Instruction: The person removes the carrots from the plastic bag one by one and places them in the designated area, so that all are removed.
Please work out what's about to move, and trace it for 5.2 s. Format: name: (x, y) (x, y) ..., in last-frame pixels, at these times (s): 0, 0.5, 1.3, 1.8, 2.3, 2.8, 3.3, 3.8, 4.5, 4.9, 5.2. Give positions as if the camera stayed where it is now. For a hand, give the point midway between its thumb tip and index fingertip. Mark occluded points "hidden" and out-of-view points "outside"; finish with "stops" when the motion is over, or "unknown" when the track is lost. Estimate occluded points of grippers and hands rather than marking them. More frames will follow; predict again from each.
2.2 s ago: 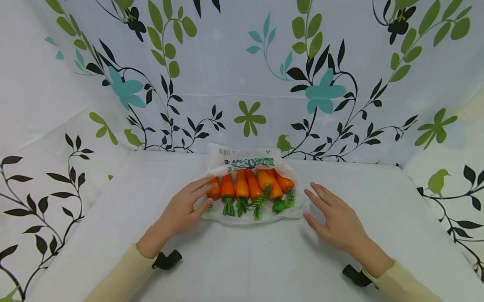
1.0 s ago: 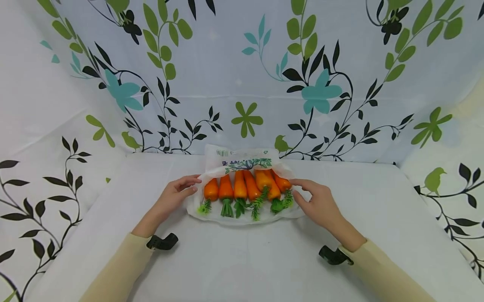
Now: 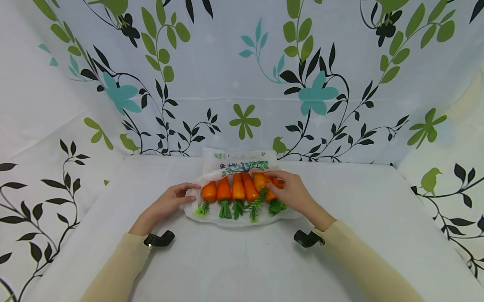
light orange carrot with feathery leaves: (259, 182) (259, 182) (260, 181) (260, 182) (261, 182) (260, 182) (260, 181) (263, 183) (267, 186) (271, 186) (278, 185)
right hand: (262, 180) (260, 178) (255, 181) (253, 182) (253, 185) (253, 183) (254, 184) (259, 187) (267, 190) (273, 191) (281, 190)

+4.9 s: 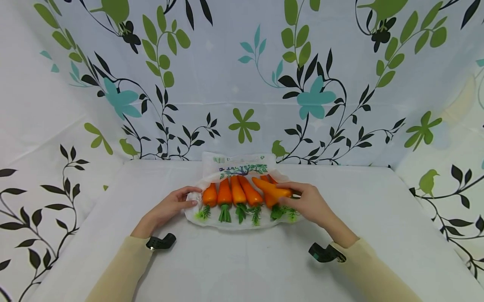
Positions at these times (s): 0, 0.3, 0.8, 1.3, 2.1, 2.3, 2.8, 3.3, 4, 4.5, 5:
light orange carrot with feathery leaves: (271, 189) (277, 188) (286, 185) (297, 182) (313, 181) (314, 183) (313, 188) (311, 189) (309, 191) stops
right hand: (273, 193) (281, 193) (294, 187) (310, 183) (321, 181) (321, 183) (318, 189) (314, 193) stops

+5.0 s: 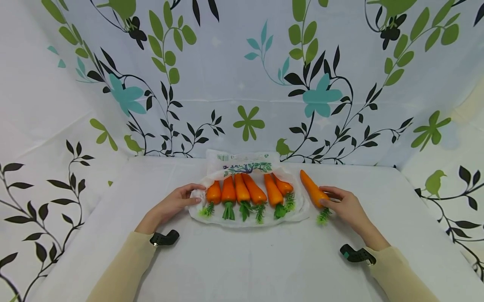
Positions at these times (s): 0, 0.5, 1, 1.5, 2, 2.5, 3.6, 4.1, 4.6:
right hand: (315, 193) (318, 193) (318, 192) (309, 190) (296, 190) (284, 194) (269, 199) (266, 203) (265, 203)

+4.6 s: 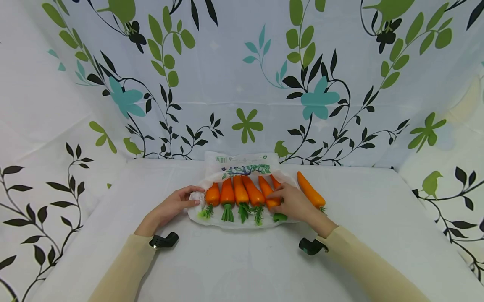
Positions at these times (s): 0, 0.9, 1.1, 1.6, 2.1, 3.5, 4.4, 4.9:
orange carrot with broad dark leaves: (267, 191) (266, 191) (266, 191) (267, 190) (271, 191) (298, 191) (322, 197) (333, 193)
right hand: (264, 204) (264, 203) (264, 203) (266, 200) (270, 199) (301, 196) (326, 201) (337, 198)

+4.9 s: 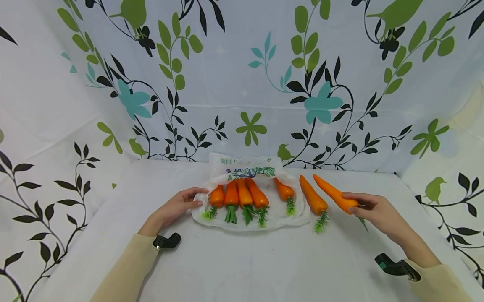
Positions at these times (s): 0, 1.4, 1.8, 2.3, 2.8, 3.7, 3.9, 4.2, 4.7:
orange carrot with broad dark leaves: (337, 195) (326, 196) (327, 197) (328, 196) (324, 187) stops
right hand: (340, 202) (328, 205) (327, 204) (329, 203) (331, 197) (313, 196) (308, 195) (298, 193) (283, 188)

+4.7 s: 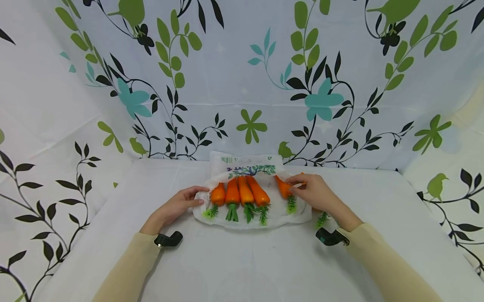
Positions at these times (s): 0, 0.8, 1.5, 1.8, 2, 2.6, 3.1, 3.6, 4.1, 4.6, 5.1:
deep orange carrot with feathery leaves: (284, 187) (284, 187) (284, 188) (282, 190) (282, 191) (277, 191) stops
right hand: (283, 186) (275, 192) (275, 193) (274, 194) (276, 195) (272, 197) (269, 201) stops

